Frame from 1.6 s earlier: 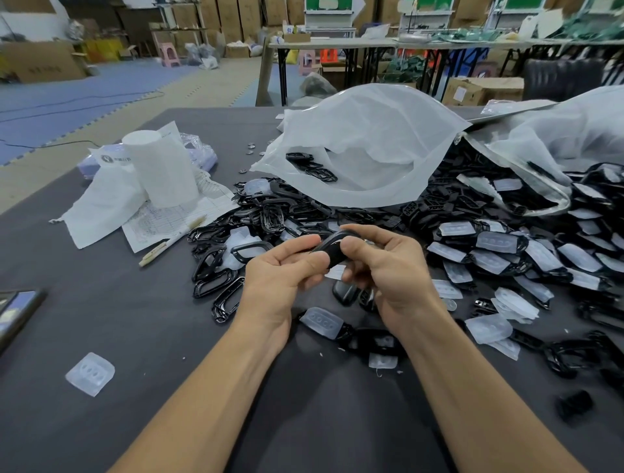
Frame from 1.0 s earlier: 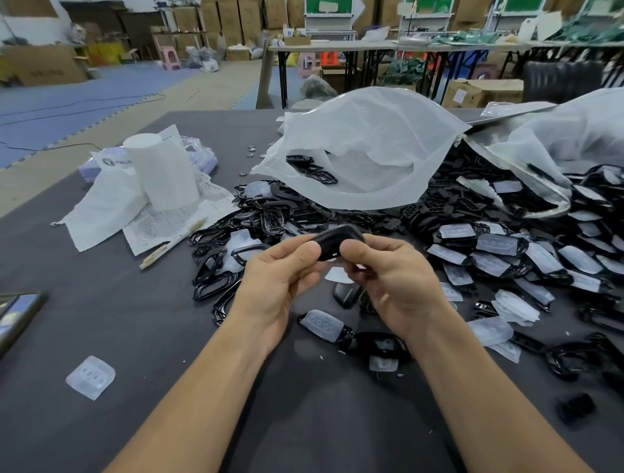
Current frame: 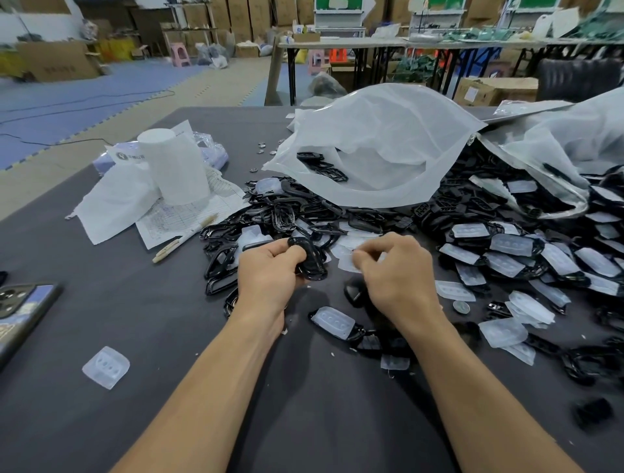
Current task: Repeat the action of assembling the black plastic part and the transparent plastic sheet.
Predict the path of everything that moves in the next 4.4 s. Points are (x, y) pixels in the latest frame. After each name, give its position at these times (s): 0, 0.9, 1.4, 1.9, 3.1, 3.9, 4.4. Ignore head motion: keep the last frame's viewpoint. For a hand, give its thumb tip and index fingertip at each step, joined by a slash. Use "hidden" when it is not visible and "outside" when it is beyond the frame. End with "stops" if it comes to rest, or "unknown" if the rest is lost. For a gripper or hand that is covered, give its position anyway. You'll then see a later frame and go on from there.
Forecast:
black plastic key fob shell: (308, 258) (325, 268) (332, 272) (342, 262) (332, 259) (338, 266) (334, 269)
transparent plastic sheet: (369, 256) (355, 250) (338, 259) (339, 256) (330, 257) (337, 266) (333, 270)
left hand: (304, 258)/(317, 252) (320, 267)/(333, 262) (337, 257)/(345, 255) (335, 269)/(356, 251) (325, 255)/(334, 247) (332, 260)/(334, 253) (331, 252)/(333, 251)
right hand: (356, 252)/(351, 263) (348, 248)/(351, 244) (336, 251)/(344, 257) (337, 246)/(347, 255) (338, 261)/(341, 263) (338, 252)/(338, 257) (341, 252)/(336, 260)

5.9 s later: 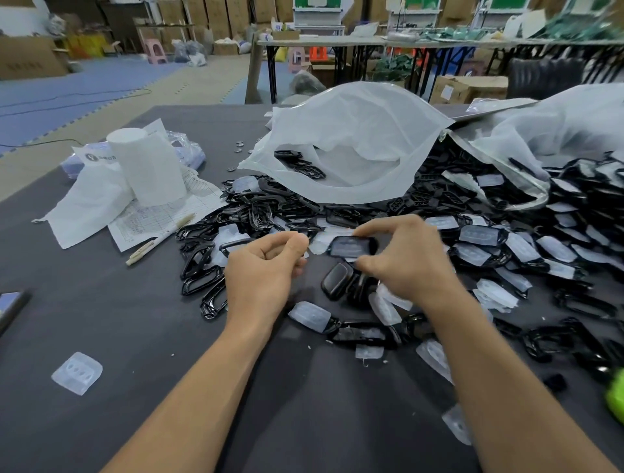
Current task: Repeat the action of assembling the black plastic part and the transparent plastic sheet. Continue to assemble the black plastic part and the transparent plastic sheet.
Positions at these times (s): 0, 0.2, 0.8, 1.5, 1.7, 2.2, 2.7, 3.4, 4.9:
black plastic key fob shell: (352, 247) (449, 227) hidden hidden hidden hidden hidden hidden hidden
transparent plastic sheet: (350, 247) (448, 224) hidden hidden hidden hidden hidden hidden hidden
dark grey key fob cover: (337, 280) (337, 280) (339, 278) (310, 255) (315, 272) (314, 277) stops
small black plastic insert: hidden hidden hidden (381, 235) (360, 236) (331, 239) (330, 241) (324, 238) (327, 245)
glossy black key fob frame: (237, 247) (237, 247) (237, 247) (237, 247) (237, 247) (242, 249) (247, 251) (307, 234) (314, 247)
left hand: (302, 235)/(303, 236) (301, 242)/(301, 239) (331, 280)/(335, 249) (310, 270)/(304, 241) (318, 268)/(312, 254) (284, 236)/(264, 210) (240, 257)/(231, 219) (317, 248)/(264, 203) (314, 264)/(313, 226)
right hand: (359, 261)/(350, 235) (455, 239)/(451, 216) (385, 230)/(370, 211) (377, 236)/(374, 233) (358, 236)/(360, 233) (337, 250)/(330, 239) (338, 252)/(331, 241) (328, 247)/(328, 244) (347, 224)/(324, 242)

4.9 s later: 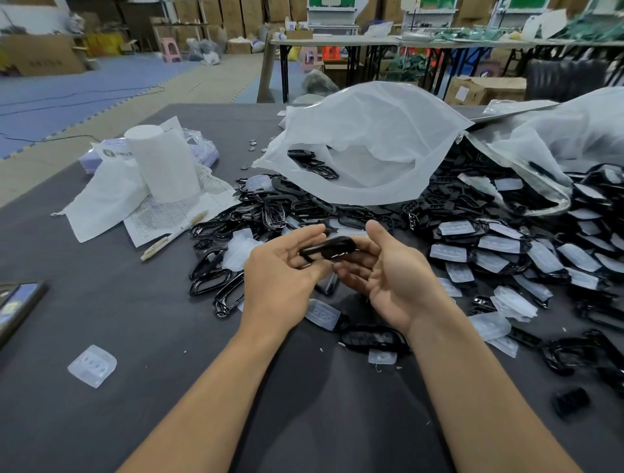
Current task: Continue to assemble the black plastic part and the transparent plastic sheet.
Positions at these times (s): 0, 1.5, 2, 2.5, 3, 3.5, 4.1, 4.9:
small black plastic insert: (340, 247) (358, 242) (345, 249) (332, 240) (331, 244) hidden hidden hidden
glossy black key fob frame: (328, 249) (311, 231) (318, 228) (324, 242) (327, 246) (318, 253) (321, 255) (325, 252)
left hand: (327, 265)/(327, 227) (304, 237)/(303, 226) (308, 235)/(312, 231) (321, 245)/(323, 235) (322, 246)/(324, 242) (317, 251)/(313, 232) (316, 264)/(324, 243) (309, 243)/(312, 234)
right hand: (362, 226)/(337, 243) (339, 261)/(352, 250) (354, 240)/(345, 236) (347, 233)/(328, 238) (331, 249)/(332, 247) (325, 262)/(323, 251) (326, 269)/(324, 262) (329, 269)/(328, 268)

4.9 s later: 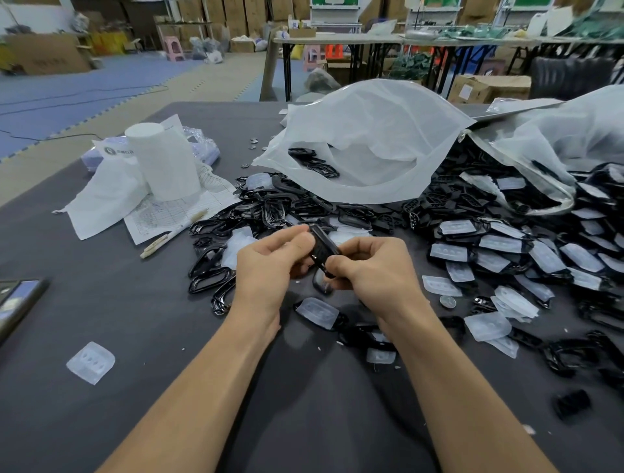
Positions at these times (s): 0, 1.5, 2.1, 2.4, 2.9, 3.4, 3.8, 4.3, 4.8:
glossy black key fob frame: (325, 251) (299, 258) (303, 256) (307, 256) (313, 261) (312, 262) (327, 268) (331, 270) (325, 257)
transparent plastic sheet: hidden (334, 243) (331, 247) (336, 242) (321, 258) (333, 249) (324, 273) (328, 271) (323, 257)
left hand: (308, 242)/(312, 232) (299, 246)/(306, 246) (296, 251)/(306, 237) (297, 248)/(298, 241) (320, 250)/(318, 230) (308, 254)/(317, 241) (322, 261)/(331, 247) (319, 267)/(341, 251) (316, 257)/(322, 238)
right hand: (328, 268)/(327, 266) (348, 241)/(343, 242) (336, 248)/(332, 240) (357, 263)/(340, 239) (327, 248)/(337, 265) (343, 249)/(342, 257) (321, 259)/(331, 271) (327, 257)/(335, 260) (327, 244)/(334, 243)

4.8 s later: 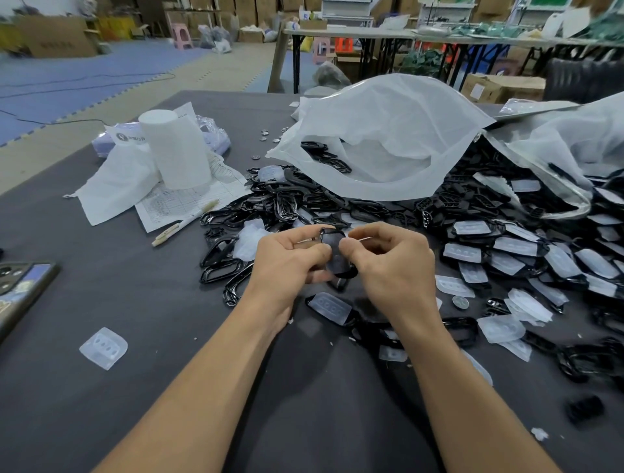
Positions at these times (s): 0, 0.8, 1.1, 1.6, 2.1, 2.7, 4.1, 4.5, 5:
glossy black key fob frame: (337, 253) (338, 256) (341, 253) (340, 256) (342, 261) (342, 253) (352, 252) stops
transparent plastic sheet: (335, 252) (336, 254) (339, 250) (338, 254) (340, 260) (339, 251) (349, 251) stops
left hand: (328, 252)/(335, 233) (330, 247)/(330, 239) (333, 255)/(342, 239) (328, 246)/(333, 243) (329, 249)/(339, 243) (324, 242)/(330, 242) (334, 242)/(348, 241) (333, 263)/(343, 259) (328, 267)/(345, 260)
right hand: (340, 239)/(347, 239) (340, 254)/(339, 245) (343, 251)/(344, 249) (339, 249)/(337, 241) (347, 256)/(337, 252) (343, 252)/(340, 241) (348, 251)/(347, 245) (353, 255)/(348, 245) (355, 252)/(346, 240)

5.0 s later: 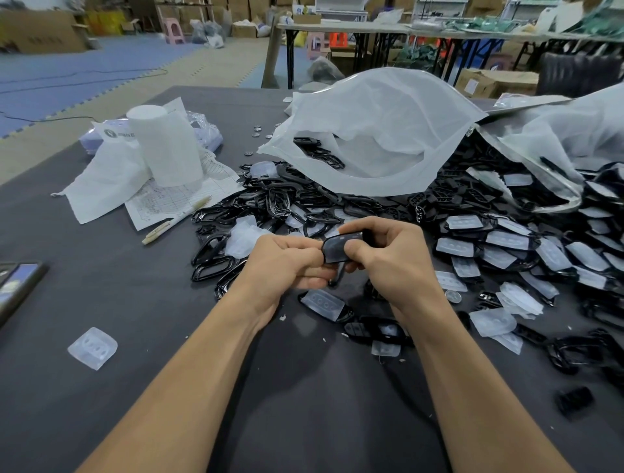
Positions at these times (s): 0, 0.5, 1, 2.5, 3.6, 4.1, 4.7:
glossy black key fob frame: (347, 247) (344, 247) (346, 246) (346, 251) (339, 255) (471, 227) hidden
transparent plastic sheet: (342, 248) (340, 248) (342, 247) (344, 250) (336, 255) (465, 225) hidden
left hand: (320, 263)/(337, 256) (327, 259)/(334, 264) (330, 256)/(333, 263) (327, 257)/(332, 261) (318, 266)/(330, 259) (333, 241)/(342, 240) (299, 255)/(308, 227)
right hand: (347, 247)/(337, 236) (347, 246)/(338, 236) (349, 247)/(337, 237) (342, 251)/(338, 243) (335, 274)/(327, 243) (460, 239)/(461, 218) (398, 224)/(381, 217)

